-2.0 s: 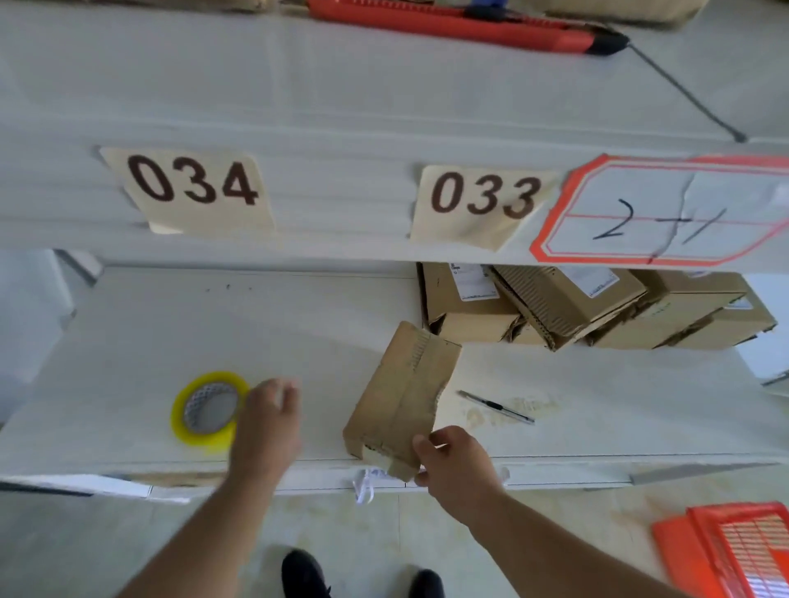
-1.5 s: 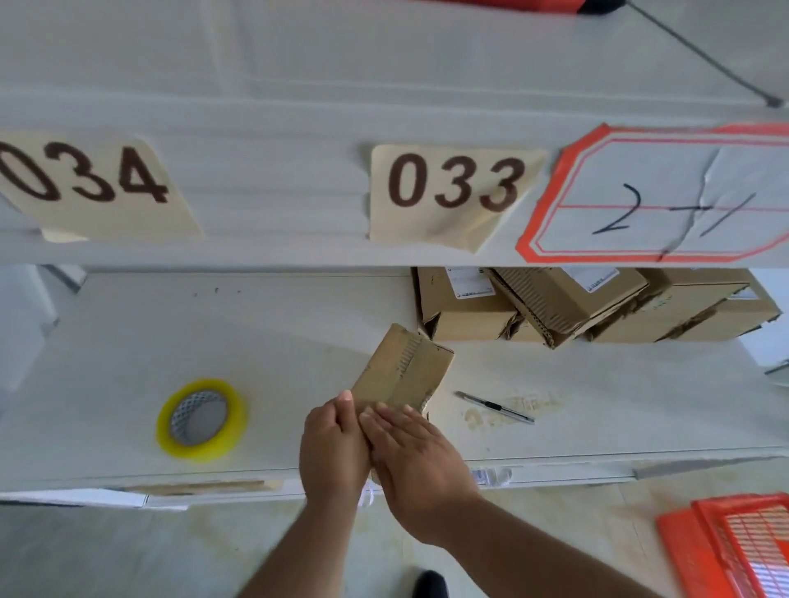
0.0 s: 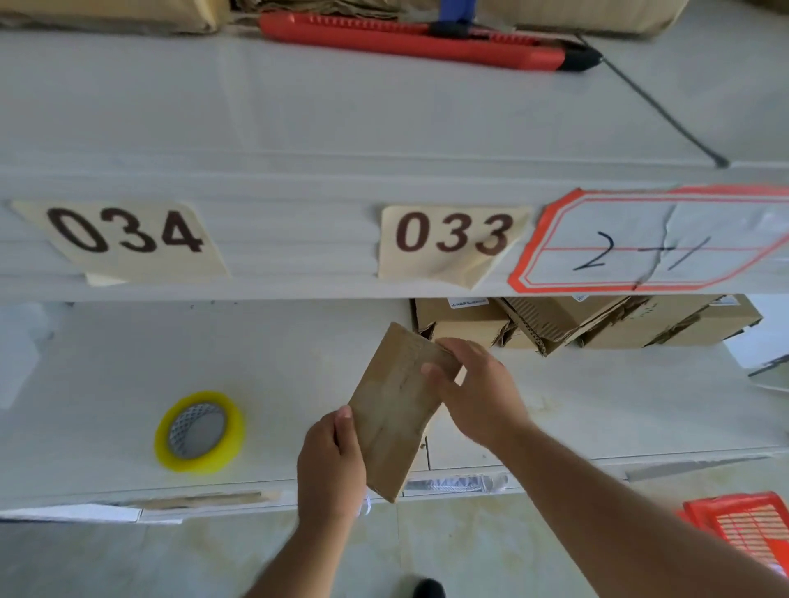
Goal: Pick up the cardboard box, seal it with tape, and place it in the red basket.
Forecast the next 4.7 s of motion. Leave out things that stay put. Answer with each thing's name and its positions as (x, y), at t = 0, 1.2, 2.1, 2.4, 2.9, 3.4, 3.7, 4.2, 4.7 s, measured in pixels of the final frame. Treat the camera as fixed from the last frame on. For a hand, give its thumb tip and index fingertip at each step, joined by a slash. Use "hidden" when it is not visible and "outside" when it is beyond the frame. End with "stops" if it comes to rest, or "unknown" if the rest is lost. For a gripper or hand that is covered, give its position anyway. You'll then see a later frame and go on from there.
small labeled cardboard box: (398, 407) (384, 430) (410, 411) (408, 412) (401, 423) (397, 418) (383, 426) (387, 443) (427, 426)
left hand: (337, 408)/(353, 428) (339, 383)/(350, 427) (347, 401)/(359, 433) (346, 401)/(357, 438) (346, 400)/(356, 448) (335, 374)/(367, 400) (329, 415)/(352, 421) (332, 410)/(346, 445) (398, 401)/(402, 415)
right hand: (431, 366)/(434, 349) (394, 354)/(404, 381) (372, 468)/(363, 433) (376, 426)/(397, 380) (436, 357)/(436, 373) (387, 460)/(391, 426) (350, 463)/(362, 405) (414, 414)/(416, 412) (412, 493)/(432, 423)

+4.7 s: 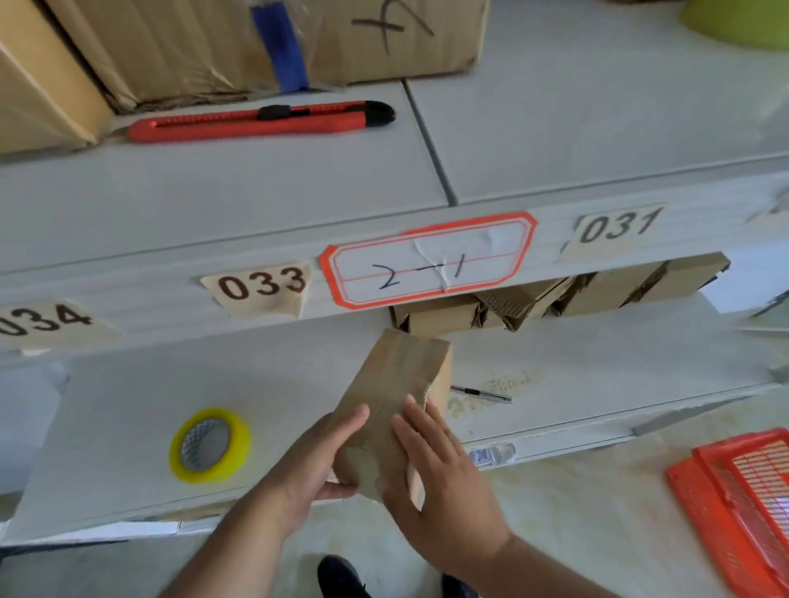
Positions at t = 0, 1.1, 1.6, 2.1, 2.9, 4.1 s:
small labeled cardboard box: (393, 413) (748, 507) outside outside outside outside
left hand: (362, 395)/(374, 406) (696, 487)/(719, 531) outside outside outside outside
right hand: (383, 473)/(398, 410) outside outside outside outside outside

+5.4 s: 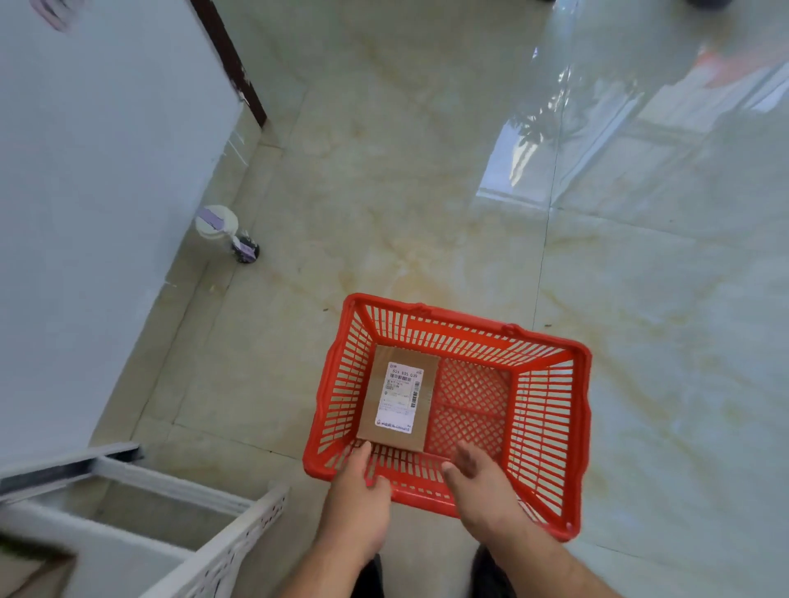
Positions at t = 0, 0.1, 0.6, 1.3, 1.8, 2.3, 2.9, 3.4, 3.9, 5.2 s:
left hand: (381, 474)/(374, 434) (387, 519)/(363, 467) unknown
right hand: (443, 460)/(458, 439) (455, 499)/(470, 469) unknown

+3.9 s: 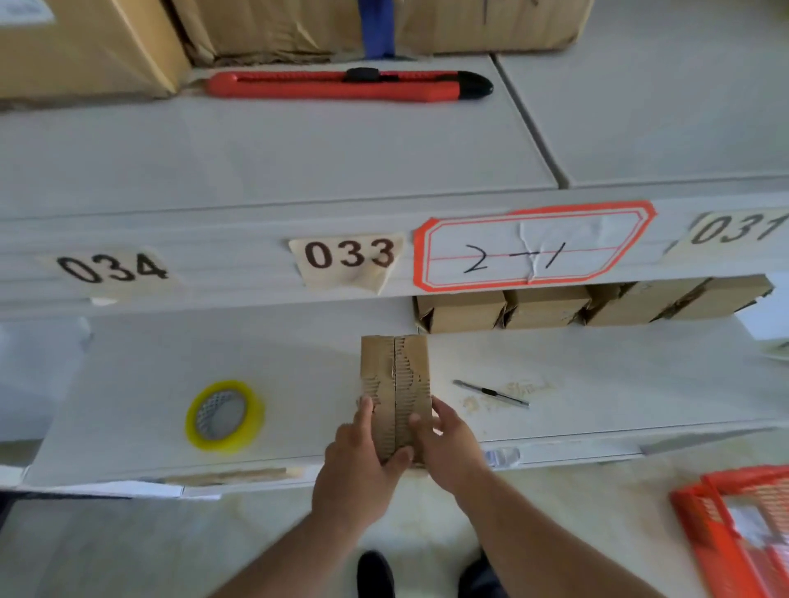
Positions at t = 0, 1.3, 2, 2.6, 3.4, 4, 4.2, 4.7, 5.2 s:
yellow tape roll: (223, 415) (223, 415) (223, 415) (223, 415) (223, 415) (249, 404) (307, 417) (357, 419) (366, 441)
labeled cardboard box with torn hole: (396, 395) (387, 399) (369, 401) (375, 400) (394, 404) stops
left hand: (409, 442)/(361, 390) (375, 438)/(368, 410) (338, 426)/(346, 431) (327, 405)/(352, 409) (373, 418)/(375, 422) (263, 409)/(256, 423) (303, 424)/(319, 426) (323, 438)/(322, 384) (321, 433)/(315, 438)
right hand: (415, 412)/(413, 396) (423, 421)/(422, 439) (364, 447)/(377, 423) (346, 479)/(355, 452) (433, 437)/(432, 440) (443, 414)/(441, 398) (319, 450)/(323, 429) (343, 467)/(355, 446) (360, 486)/(356, 447)

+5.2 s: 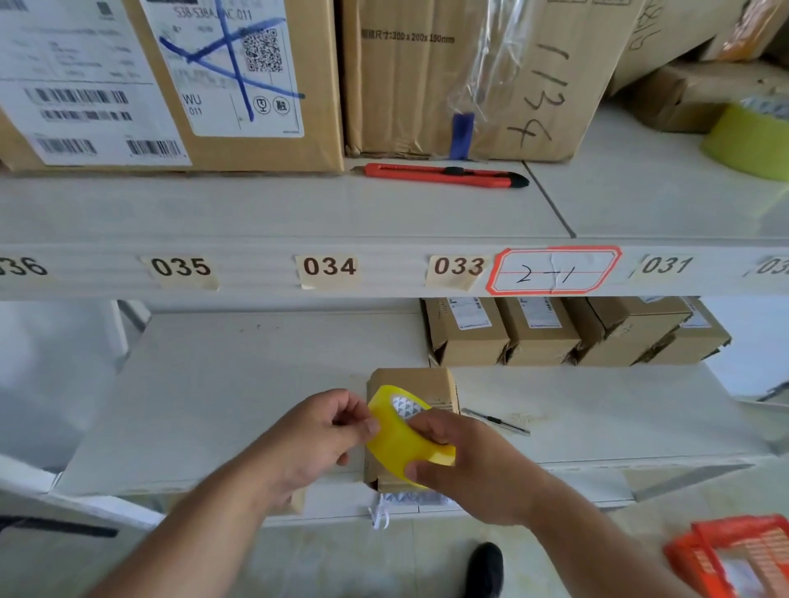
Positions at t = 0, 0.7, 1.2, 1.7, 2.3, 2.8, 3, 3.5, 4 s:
yellow tape roll: (408, 434) (435, 436) (499, 421) (516, 410) (513, 413) (501, 421) stops
left hand: (374, 424)/(371, 426) (385, 429)/(385, 420) (345, 405)/(353, 416) (364, 406)/(371, 416) (362, 405)/(368, 420) (366, 410)/(374, 424) (373, 408)/(360, 411) (367, 428)/(379, 423) (415, 442)/(404, 424)
right hand: (411, 463)/(404, 434) (405, 430)/(399, 404) (459, 412)/(495, 417) (470, 394)/(500, 396) (470, 396)/(499, 399) (455, 407)/(497, 413) stops

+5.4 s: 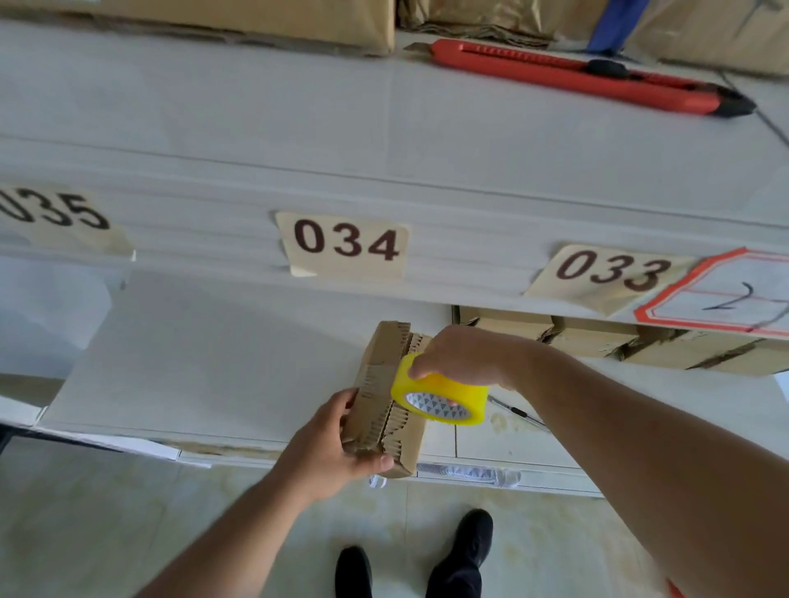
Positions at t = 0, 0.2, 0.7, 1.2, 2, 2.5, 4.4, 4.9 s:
yellow tape roll: (440, 391) (432, 387) (423, 387) (490, 406) (485, 431) (431, 393) (485, 427) hidden
labeled cardboard box with torn hole: (388, 401) (391, 404) (396, 395) (402, 386) (406, 386) (415, 408) (415, 405) (401, 416)
left hand: (393, 467)/(368, 393) (396, 460)/(367, 379) (430, 437)/(365, 375) (431, 431)/(365, 369) (436, 434)/(379, 365) (390, 414)/(395, 398) (465, 437)/(376, 380) (392, 399)/(386, 387)
right hand: (406, 370)/(430, 377) (393, 363)/(424, 373) (379, 360)/(415, 369) (438, 375)/(478, 384) (437, 390)/(468, 399) (398, 369)/(437, 387) (445, 396)/(472, 402) unknown

